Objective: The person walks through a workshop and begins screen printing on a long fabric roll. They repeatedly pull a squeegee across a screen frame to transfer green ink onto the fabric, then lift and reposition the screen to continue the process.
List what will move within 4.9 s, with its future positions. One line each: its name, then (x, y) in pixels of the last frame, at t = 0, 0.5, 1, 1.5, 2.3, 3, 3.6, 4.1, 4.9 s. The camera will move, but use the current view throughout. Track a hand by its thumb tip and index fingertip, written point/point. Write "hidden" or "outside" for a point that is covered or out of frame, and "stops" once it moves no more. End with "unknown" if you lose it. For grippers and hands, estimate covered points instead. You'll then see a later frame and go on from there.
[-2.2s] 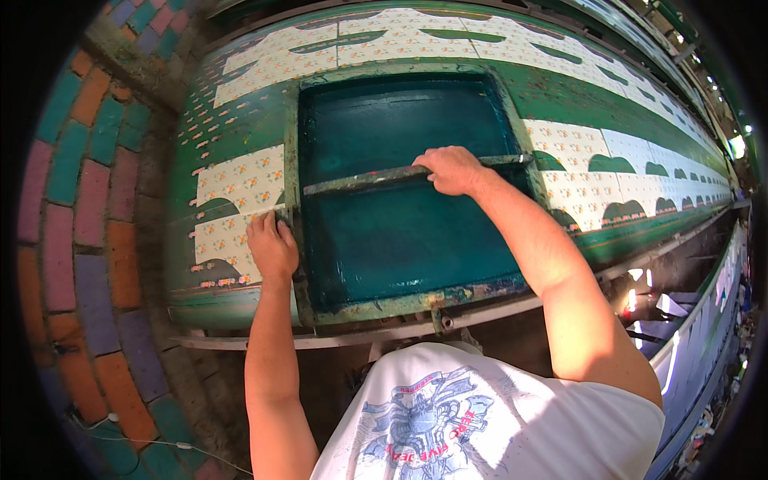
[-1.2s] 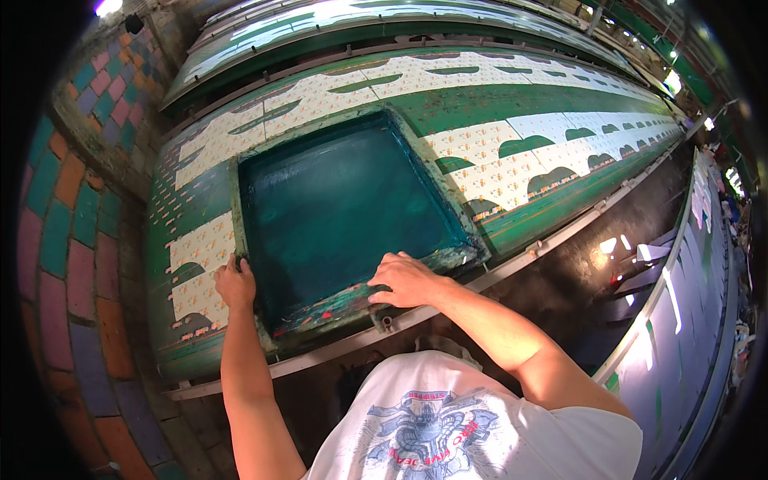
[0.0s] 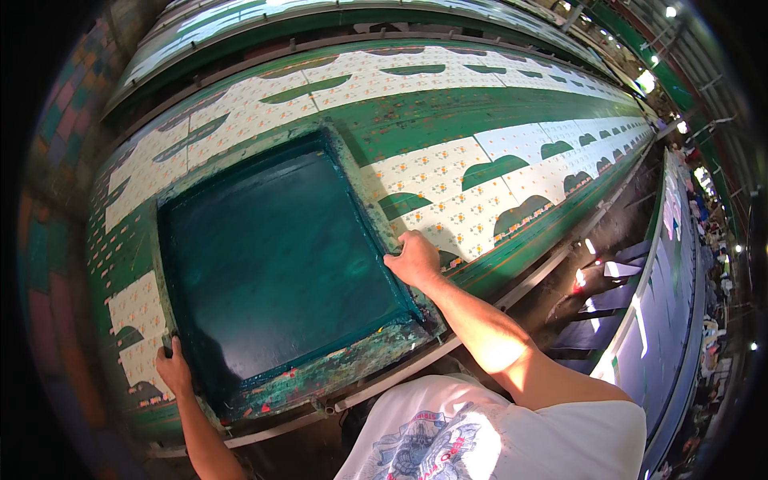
green screen printing frame: (278, 262) (295, 251) (421, 180) (493, 163) (507, 162) (509, 169) stops
paint-stained long squeegee: (330, 371) (337, 362) (468, 273) (537, 237) (552, 229) (550, 214) (546, 207) (500, 142) (484, 112)
left hand: (174, 337)/(167, 345) (167, 330)/(171, 347) (283, 256)/(281, 276) (431, 208)/(433, 227) (464, 206)/(458, 220) (469, 197)/(450, 212) (471, 190)/(457, 200) (468, 198)/(449, 206) (467, 204)/(452, 213)
right hand: (386, 256)/(402, 245) (403, 234)/(415, 224) (509, 172)/(512, 164) (554, 170)/(555, 166) (565, 170)/(565, 161) (558, 215)/(550, 211) (551, 205)/(542, 200) (506, 142)/(495, 138) (491, 113)/(480, 108)

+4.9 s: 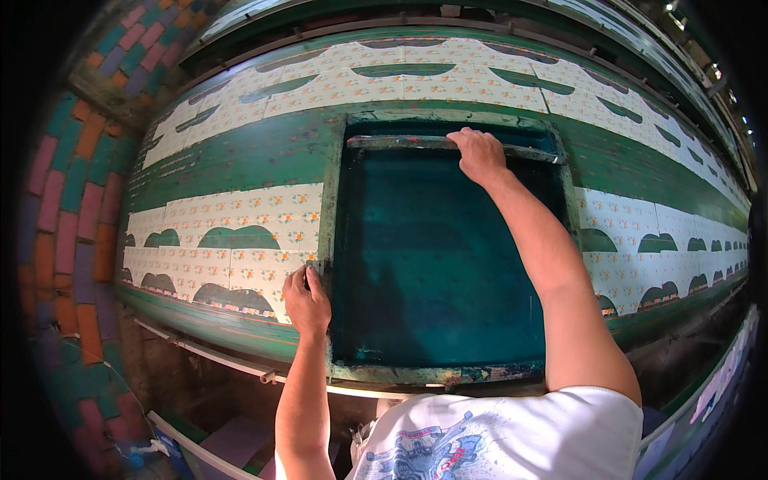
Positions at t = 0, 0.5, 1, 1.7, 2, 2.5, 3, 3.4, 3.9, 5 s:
green screen printing frame: (446, 242) (446, 242) (446, 242) (446, 242) (458, 237) (468, 236) (458, 234) (475, 234) (536, 238) (646, 247)
paint-stained long squeegee: (456, 145) (455, 134) (461, 218) (460, 343) (461, 352) (461, 350) (467, 355) (469, 356) (535, 350) (666, 326)
left hand: (311, 269)/(306, 268) (309, 270)/(305, 269) (308, 259)/(309, 260) (317, 245)/(313, 241) (322, 247)/(302, 241) (309, 252)/(290, 255) (311, 258)/(292, 264) (303, 253)/(292, 269) (343, 248)/(339, 258) (615, 278)/(609, 282)
right hand: (469, 149)/(452, 139) (467, 138)/(451, 133) (470, 227)/(455, 214) (452, 355)/(452, 333) (446, 368)/(450, 340) (575, 306)/(582, 275) (597, 285)/(586, 268) (608, 283)/(590, 266) (654, 260)/(641, 244) (701, 273)/(693, 266)

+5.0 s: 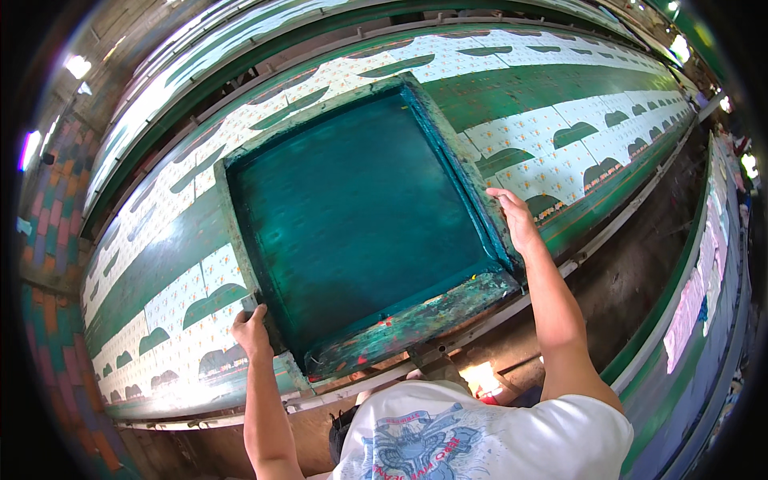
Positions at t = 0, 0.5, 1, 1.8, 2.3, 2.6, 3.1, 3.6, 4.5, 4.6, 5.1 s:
paint-stained long squeegee: (414, 323) (428, 316) (421, 316) (412, 310) (385, 255) (363, 193) (340, 145) (339, 142) (350, 164) (362, 181) (409, 279)
left hand: (261, 305)/(260, 311) (274, 301)/(272, 311) (283, 296)/(279, 306) (268, 279)/(273, 281) (265, 283)/(274, 284) (263, 287)/(271, 291) (262, 295)/(268, 301) (263, 295)/(265, 299) (263, 293)/(268, 298) (261, 287)/(267, 293) (259, 275)/(266, 282)
right hand: (500, 196)/(486, 191) (512, 191)/(500, 184) (442, 328)/(427, 317) (430, 306)/(410, 300) (397, 254)/(377, 249) (371, 194)/(354, 192) (345, 146)/(329, 147) (345, 139)/(329, 140) (360, 162)/(347, 167) (369, 181)/(354, 185) (417, 282)/(396, 278)

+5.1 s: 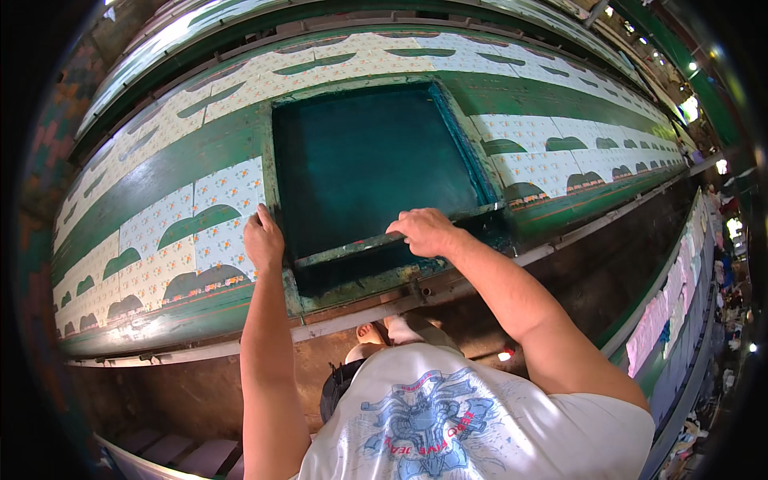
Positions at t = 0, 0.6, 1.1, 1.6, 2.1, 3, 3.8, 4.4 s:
green screen printing frame: (380, 182) (381, 178) (382, 172) (381, 177) (402, 163) (543, 143) (562, 149) (570, 148)
paint-stained long squeegee: (403, 235) (417, 257) (426, 252) (420, 255) (438, 248) (588, 198) (603, 200) (602, 200)
left hand: (261, 206)/(263, 218) (270, 212)/(248, 211) (260, 221)/(238, 220) (262, 223)/(240, 222) (251, 219)/(244, 236) (482, 162)/(471, 164) (528, 170)/(517, 176) (529, 171)/(518, 177)
right hand: (410, 238)/(391, 233) (414, 258)/(409, 237) (484, 178)/(482, 161) (506, 167)/(493, 163) (512, 148)/(496, 144) (598, 143)/(589, 140) (615, 151)/(605, 148) (611, 193)/(608, 185)

